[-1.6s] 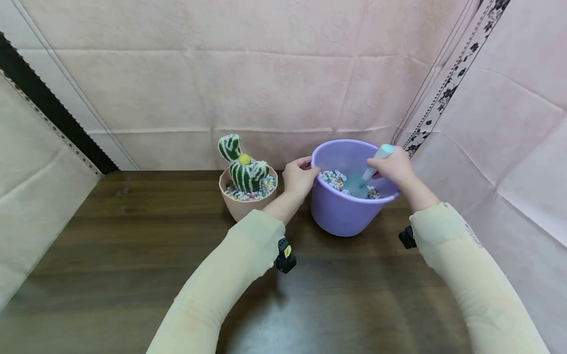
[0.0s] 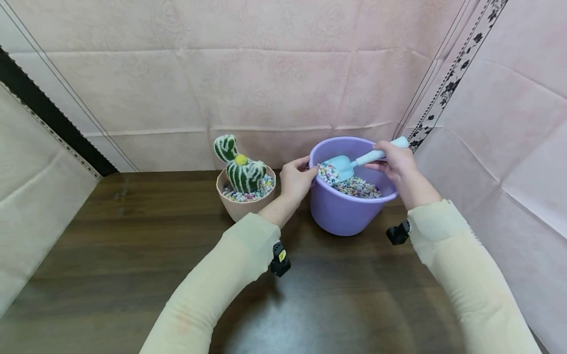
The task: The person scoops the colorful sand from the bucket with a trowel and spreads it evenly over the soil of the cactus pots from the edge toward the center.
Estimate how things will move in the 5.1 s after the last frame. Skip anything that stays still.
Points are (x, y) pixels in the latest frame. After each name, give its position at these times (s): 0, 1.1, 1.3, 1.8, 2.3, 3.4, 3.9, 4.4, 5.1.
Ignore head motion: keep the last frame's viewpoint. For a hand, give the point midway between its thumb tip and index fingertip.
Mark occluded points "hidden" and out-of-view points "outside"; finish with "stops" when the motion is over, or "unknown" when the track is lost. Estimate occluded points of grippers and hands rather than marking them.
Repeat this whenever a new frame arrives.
light blue trowel: (356, 163) (366, 156) (368, 156) (366, 151) (366, 150) (354, 152) (333, 152) (319, 153) (306, 156)
left hand: (312, 162) (308, 168) (295, 176) (241, 187) (221, 190) (224, 181) stops
right hand: (374, 147) (390, 143) (391, 143) (390, 138) (389, 137) (376, 140) (355, 139) (337, 139) (321, 140)

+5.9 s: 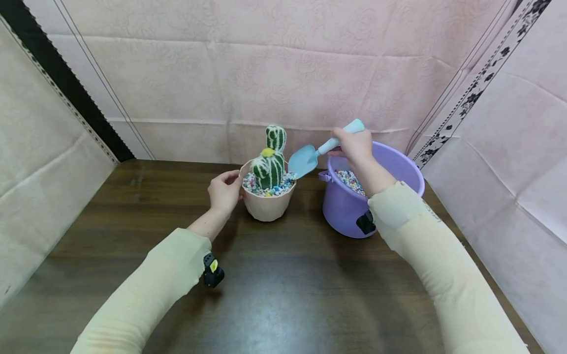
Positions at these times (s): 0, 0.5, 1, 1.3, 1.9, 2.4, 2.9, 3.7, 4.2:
light blue trowel: (322, 150) (323, 146) (348, 142) (369, 142) (386, 144) (398, 153) (394, 169) (375, 174) (375, 170)
left hand: (240, 173) (238, 174) (254, 175) (263, 181) (295, 183) (319, 168) (331, 164) stops
right hand: (334, 133) (336, 131) (367, 128) (390, 127) (410, 131) (417, 141) (404, 155) (386, 158) (392, 155)

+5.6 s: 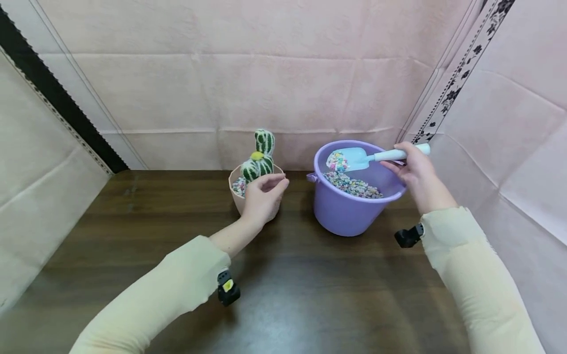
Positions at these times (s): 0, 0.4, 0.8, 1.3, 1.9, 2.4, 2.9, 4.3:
light blue trowel: (372, 157) (372, 156) (373, 156) (369, 155) (360, 154) (345, 154) (333, 156) (308, 152)
left hand: (285, 178) (244, 181) (232, 188) (224, 181) stops
right hand: (394, 144) (395, 144) (394, 144) (391, 144) (379, 143) (366, 142) (353, 143) (319, 135)

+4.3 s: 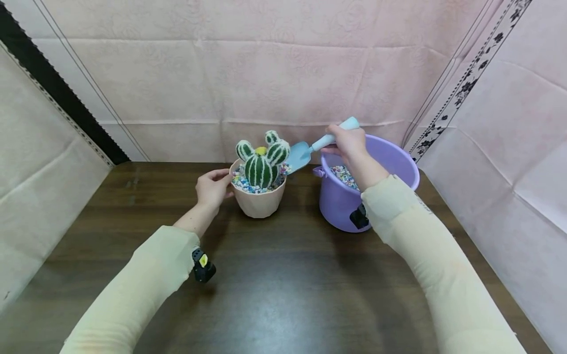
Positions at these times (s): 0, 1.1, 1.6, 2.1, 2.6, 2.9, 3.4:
light blue trowel: (315, 147) (326, 138) (365, 134) (385, 141) (393, 148) (393, 152) (389, 171)
right hand: (328, 129) (341, 121) (385, 118) (406, 125) (413, 134) (410, 138) (403, 146)

